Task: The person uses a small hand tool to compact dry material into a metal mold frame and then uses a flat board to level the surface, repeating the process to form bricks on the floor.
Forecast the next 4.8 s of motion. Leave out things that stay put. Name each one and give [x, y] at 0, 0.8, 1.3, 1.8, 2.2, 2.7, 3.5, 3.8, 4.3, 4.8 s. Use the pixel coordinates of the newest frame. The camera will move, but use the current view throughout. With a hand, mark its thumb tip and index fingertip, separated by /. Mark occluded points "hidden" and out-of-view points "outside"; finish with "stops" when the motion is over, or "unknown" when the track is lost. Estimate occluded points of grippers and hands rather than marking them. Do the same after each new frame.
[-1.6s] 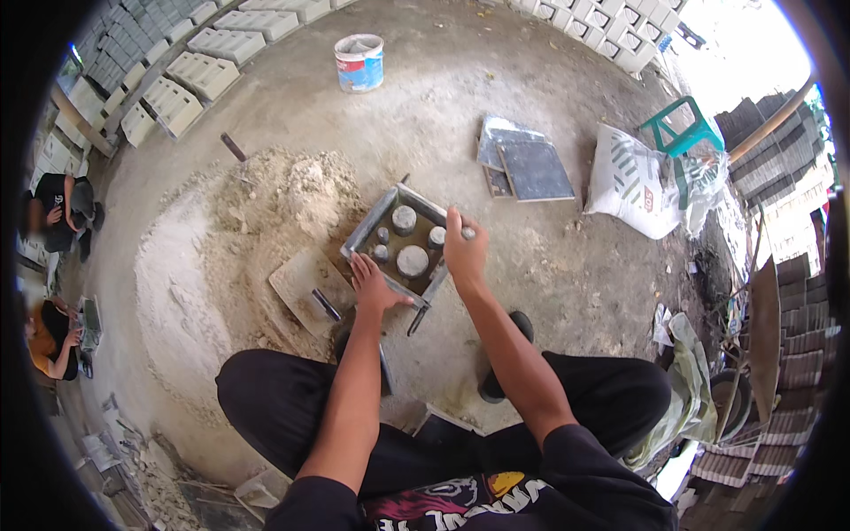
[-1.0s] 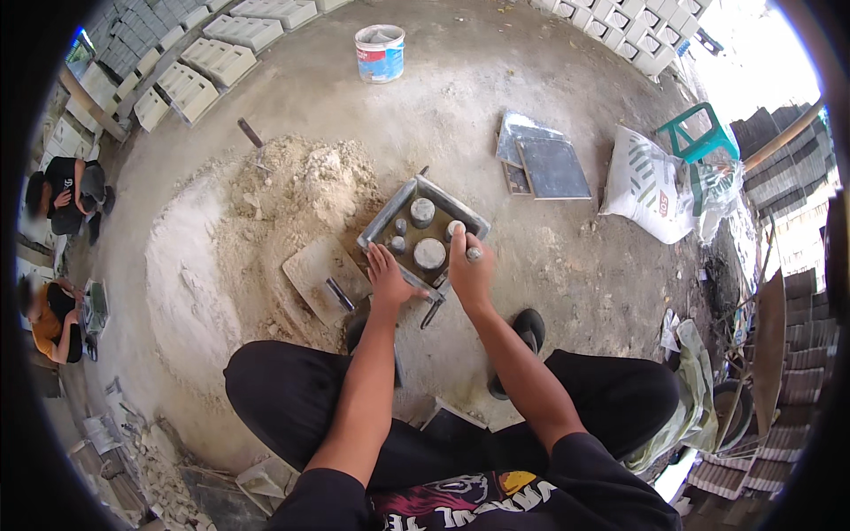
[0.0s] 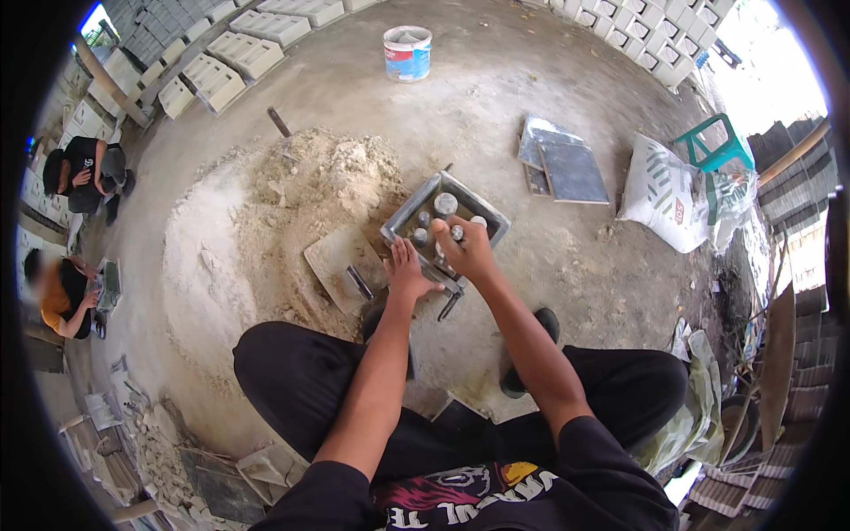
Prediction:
metal hand tamper: [454, 238] [454, 227] [447, 231] [448, 227] [431, 218] [449, 239] [476, 255] [469, 241] [443, 222] [417, 201]
left hand: [439, 289]/[403, 240] [388, 231]/[385, 209] [384, 209]/[380, 184] [378, 210]/[371, 186] [375, 214]/[366, 193] [385, 213]/[375, 190] [388, 207]/[377, 188] [387, 217]/[380, 200] [391, 206]/[387, 210] [370, 225]/[393, 224]
right hand: [437, 221]/[443, 238] [439, 206]/[436, 227] [431, 208]/[430, 223] [419, 205]/[422, 222] [413, 204]/[418, 224] [431, 225]/[436, 241] [459, 236]/[464, 250] [449, 226]/[453, 244] [427, 199]/[430, 222] [397, 178]/[406, 205]

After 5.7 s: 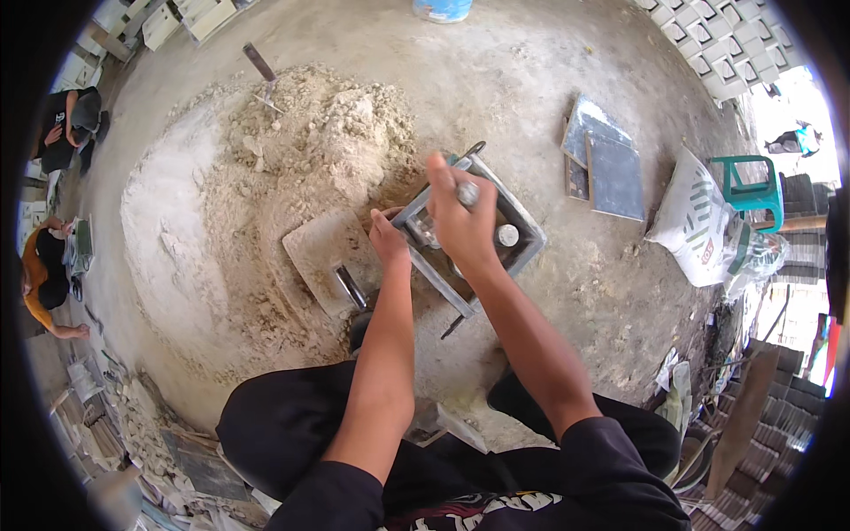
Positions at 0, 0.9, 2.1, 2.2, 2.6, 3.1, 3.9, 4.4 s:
metal hand tamper: [460, 203] [488, 275] [485, 287] [496, 298] [493, 304] [492, 292] [479, 272] [444, 239]
left hand: [377, 210]/[406, 210] [382, 208]/[404, 215] [380, 209]/[397, 217] [379, 209]/[396, 216] [380, 209]/[395, 216] [380, 211]/[396, 220] [382, 211]/[399, 217] [397, 206]/[402, 219]
right hand: [440, 165]/[442, 210] [477, 245]/[483, 276] [477, 268]/[488, 298] [482, 276]/[492, 306] [486, 287]/[497, 314] [486, 271]/[497, 300] [469, 239]/[476, 274] [416, 202]/[425, 235]

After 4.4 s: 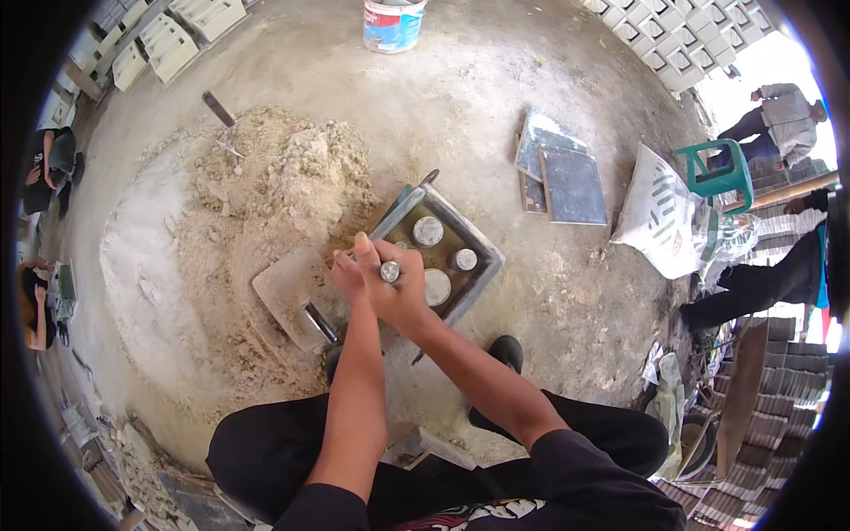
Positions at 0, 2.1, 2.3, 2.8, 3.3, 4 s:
metal hand tamper: [390, 273] [417, 306] [431, 314] [432, 326] [450, 333] [444, 325]
left hand: [355, 243]/[361, 254] [339, 249]/[356, 252] stops
right hand: [360, 241]/[373, 271] [398, 277]/[409, 307] [414, 288]/[426, 319] [412, 309]/[424, 332] [436, 311]/[446, 340] [429, 307]/[442, 332]

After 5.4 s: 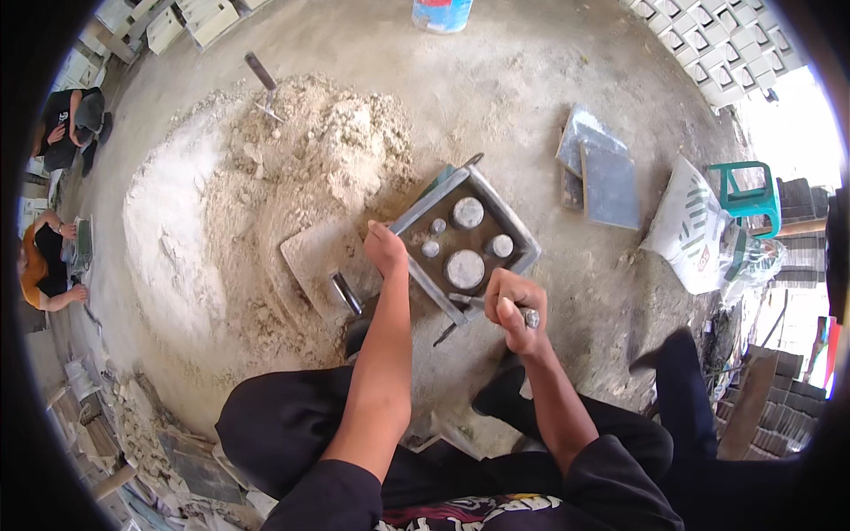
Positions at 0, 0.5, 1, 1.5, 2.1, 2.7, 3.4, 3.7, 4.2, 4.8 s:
metal hand tamper: [494, 308] [511, 312] [507, 308] [523, 299] [547, 263] [555, 258] [526, 254] [522, 250] [521, 262] [512, 247]
left hand: [369, 220]/[386, 228] [367, 222]/[387, 227] [367, 218]/[382, 227] [401, 208]/[396, 217] [384, 210]/[386, 223] [382, 210]/[385, 224] stops
right hand: [494, 303]/[509, 315] [543, 306]/[523, 329] [518, 290]/[522, 319] [537, 275]/[535, 306] [563, 238]/[562, 271] [573, 225]/[560, 256] [551, 226]/[532, 247] [541, 223]/[524, 252] [549, 240]/[530, 269] [523, 214]/[510, 246]

